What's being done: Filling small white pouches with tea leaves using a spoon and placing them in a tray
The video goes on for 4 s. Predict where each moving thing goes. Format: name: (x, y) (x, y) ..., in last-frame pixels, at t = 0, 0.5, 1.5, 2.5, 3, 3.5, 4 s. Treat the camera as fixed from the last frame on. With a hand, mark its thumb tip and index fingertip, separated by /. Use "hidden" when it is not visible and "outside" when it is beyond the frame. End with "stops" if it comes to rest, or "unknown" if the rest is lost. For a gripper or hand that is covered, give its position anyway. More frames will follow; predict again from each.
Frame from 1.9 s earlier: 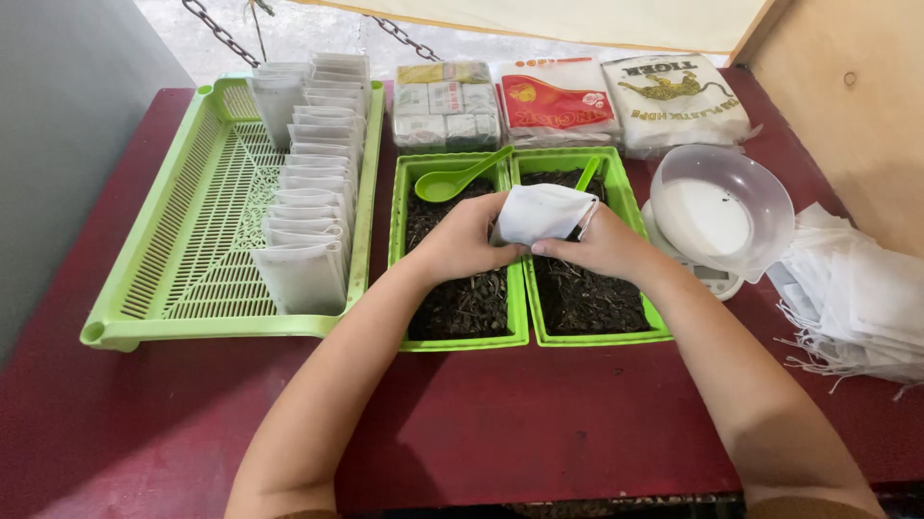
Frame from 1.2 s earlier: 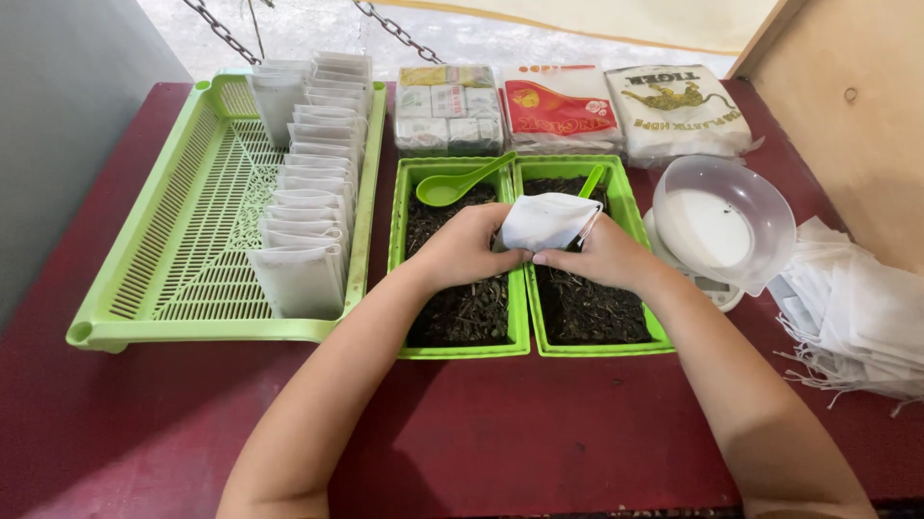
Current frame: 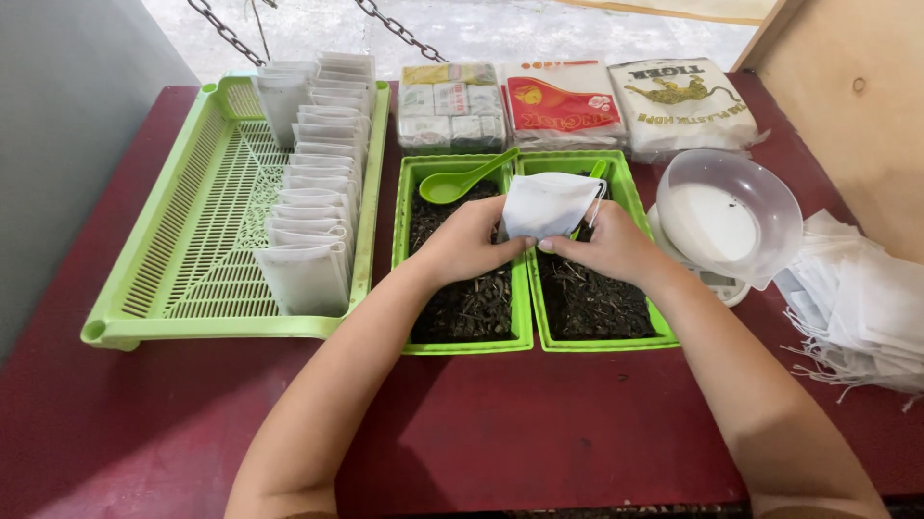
white pouch filled with tea: (549, 205) (550, 203) (548, 221) (548, 241) (542, 215) (536, 191) (545, 180)
left hand: (529, 241)/(530, 220) (535, 239)/(525, 226) (527, 243)/(524, 228) (518, 242)/(526, 222) (515, 206)/(513, 232) (524, 205)/(495, 192) (530, 233)/(537, 206)
right hand: (543, 244)/(539, 225) (542, 242)/(538, 225) (547, 240)/(546, 215) (548, 244)/(549, 230) (553, 227)/(546, 224) (559, 214)/(586, 191) (561, 206)/(555, 195)

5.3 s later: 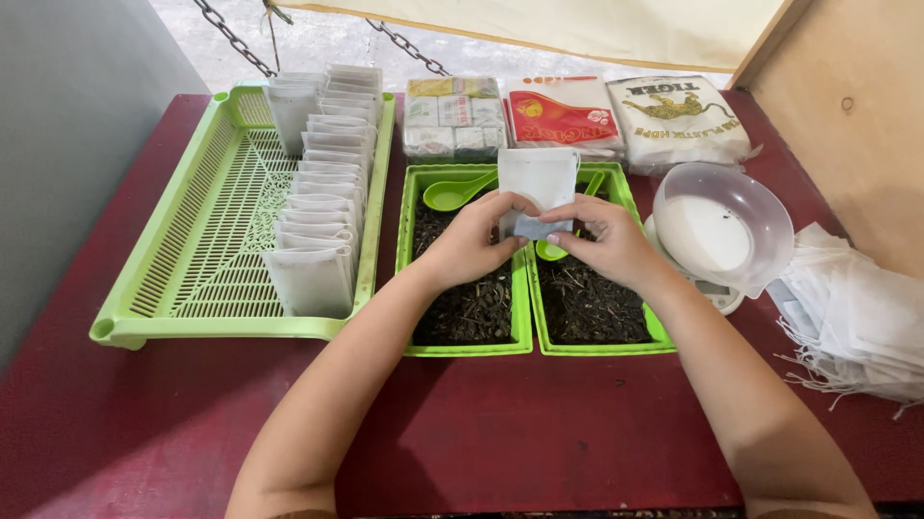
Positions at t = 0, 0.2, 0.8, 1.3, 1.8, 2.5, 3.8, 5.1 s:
white pouch filled with tea: (539, 192) (542, 187) (545, 190) (545, 190) (545, 193) (548, 193) (543, 196) (549, 218)
left hand: (526, 239)/(539, 211) (527, 236)/(538, 209) (522, 243)/(542, 203) (523, 244)/(544, 204) (523, 249)/(544, 210) (521, 243)/(543, 208) (526, 235)/(540, 194) (525, 247)/(532, 175)

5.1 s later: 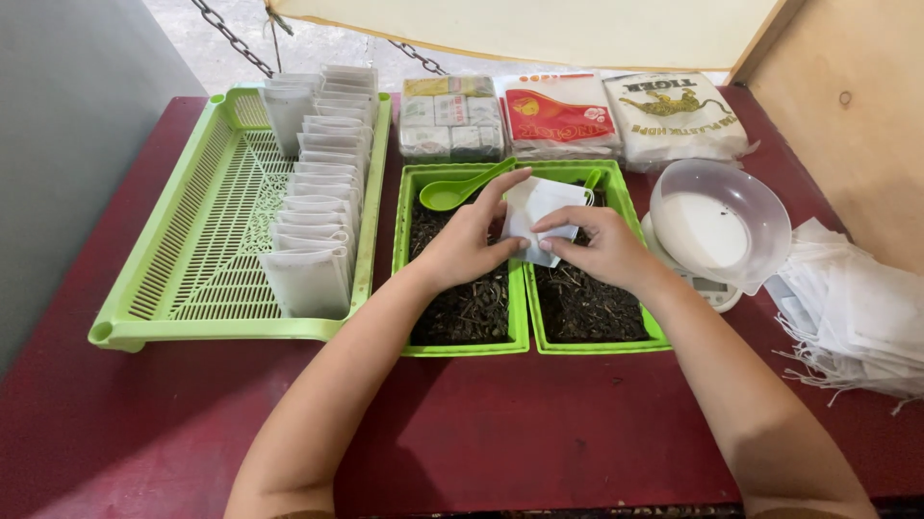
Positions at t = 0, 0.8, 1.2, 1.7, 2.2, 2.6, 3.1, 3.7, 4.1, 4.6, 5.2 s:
white pouch filled with tea: (544, 216) (547, 210) (547, 213) (545, 222) (542, 233) (542, 236) (542, 240) (546, 211) (544, 199) (543, 214) (533, 231)
left hand: (521, 246)/(527, 174) (524, 255)/(518, 160) (528, 266)/(525, 170) (526, 265)/(527, 176) (528, 271)/(537, 180) (530, 274)/(539, 181) (528, 275)/(542, 181) (529, 252)/(531, 171) (525, 237)/(525, 160) (523, 238)/(516, 154) (521, 212)/(523, 207)
right hand: (547, 244)/(534, 228) (546, 242)/(538, 224) (542, 242)/(537, 228) (541, 254)/(533, 240) (540, 260)/(532, 245) (539, 264)/(530, 247) (538, 267)/(527, 252) (549, 236)/(540, 217) (557, 222)/(559, 170) (575, 207)/(574, 181) (559, 215)/(555, 198)

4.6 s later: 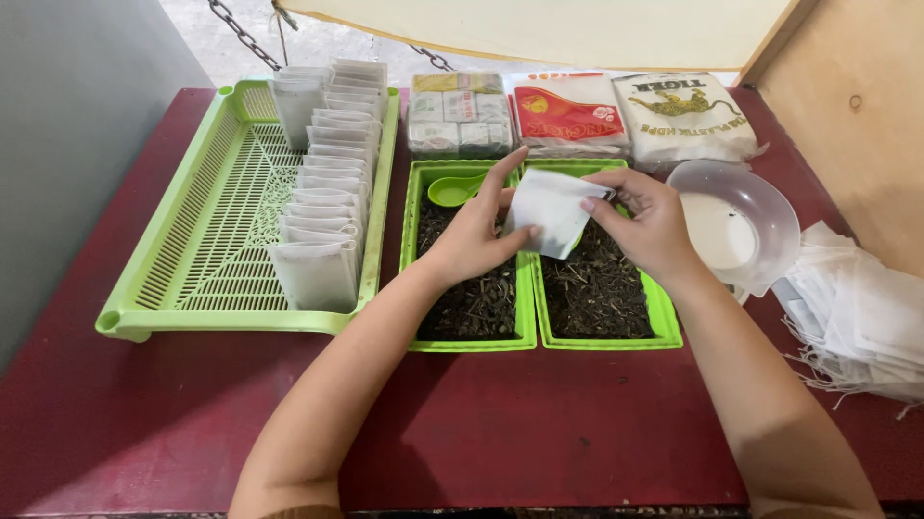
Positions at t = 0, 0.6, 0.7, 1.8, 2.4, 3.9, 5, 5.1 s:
white pouch filled with tea: (553, 212) (544, 228) (542, 230) (538, 234) (540, 233) (541, 224) (556, 203) (553, 205)
left hand: (533, 235)/(528, 151) (531, 209)/(533, 204) (532, 212)/(530, 208) (534, 211)/(533, 205) (546, 227)/(548, 209) (540, 231)/(528, 161) (546, 247)/(540, 174) (548, 252)/(540, 174)
right hand: (585, 205)/(584, 179) (570, 212)/(566, 196) (569, 213)/(564, 199) (562, 217)/(556, 214) (565, 218)/(564, 216) (577, 219)/(574, 219) (594, 194)/(598, 191) (599, 194)/(601, 192)

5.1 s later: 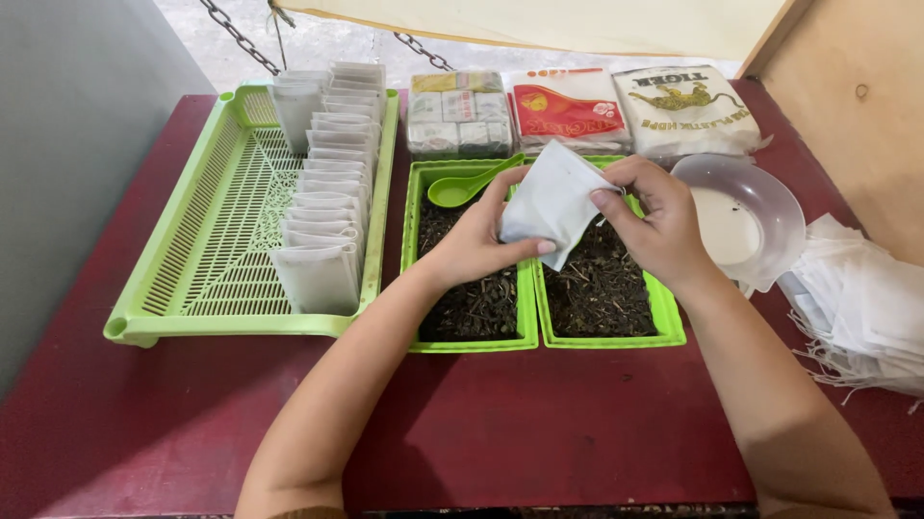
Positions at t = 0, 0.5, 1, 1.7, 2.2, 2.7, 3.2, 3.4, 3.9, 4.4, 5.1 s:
white pouch filled with tea: (552, 203) (550, 216) (504, 249) (199, 56) (208, 87) (254, 110) (250, 102) (249, 100) (227, 93) stops
left hand: (548, 250)/(539, 172) (550, 230)/(544, 154) (496, 234)/(488, 217) (238, 66)/(243, 59) (223, 87)/(227, 85) (254, 103)/(269, 105) (243, 96)/(271, 92) (241, 97)/(271, 93) (217, 82)/(250, 73) (366, 120)/(364, 105) (554, 214)/(562, 179)
right hand: (598, 191)/(600, 189) (580, 211)/(580, 204) (545, 234)/(544, 225) (306, 78)/(295, 69) (273, 97)/(272, 95) (301, 105)/(304, 105) (299, 97)/(301, 99) (298, 96)/(300, 97) (301, 70)/(303, 73) (455, 125)/(453, 130) (661, 143)/(640, 129)

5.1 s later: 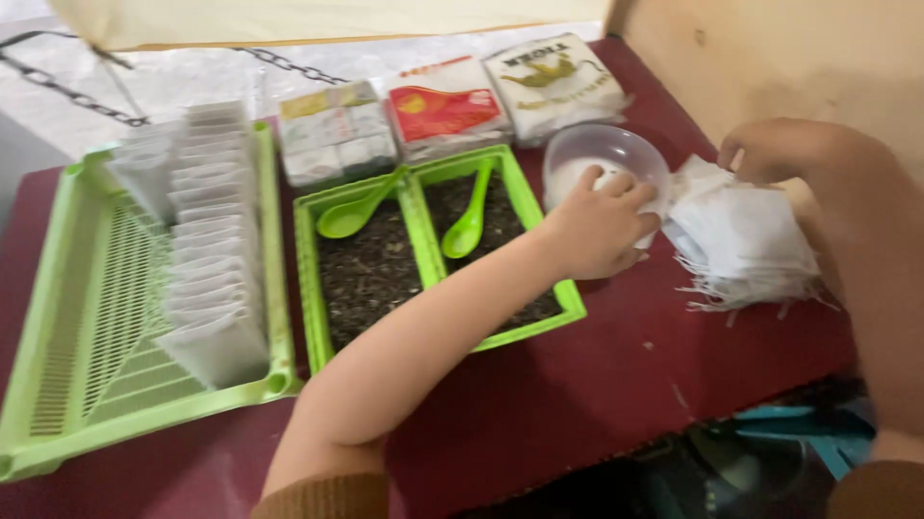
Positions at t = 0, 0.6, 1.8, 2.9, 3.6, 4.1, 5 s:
empty white pouch: (741, 228) (719, 225) (692, 245) (637, 281) (659, 272) (665, 276) (681, 288)
left hand: (638, 259)/(650, 225) (667, 261)/(695, 250) (674, 256)/(678, 253) (625, 276)/(637, 267) (650, 254)/(656, 239) (652, 250)/(642, 252) (657, 278)/(642, 278)
right hand: (748, 188)/(724, 169) (687, 198)/(709, 199) (671, 211)/(646, 201) (668, 286)/(665, 296) (704, 260)/(705, 252) (698, 269)/(705, 270) (714, 287)/(712, 276)

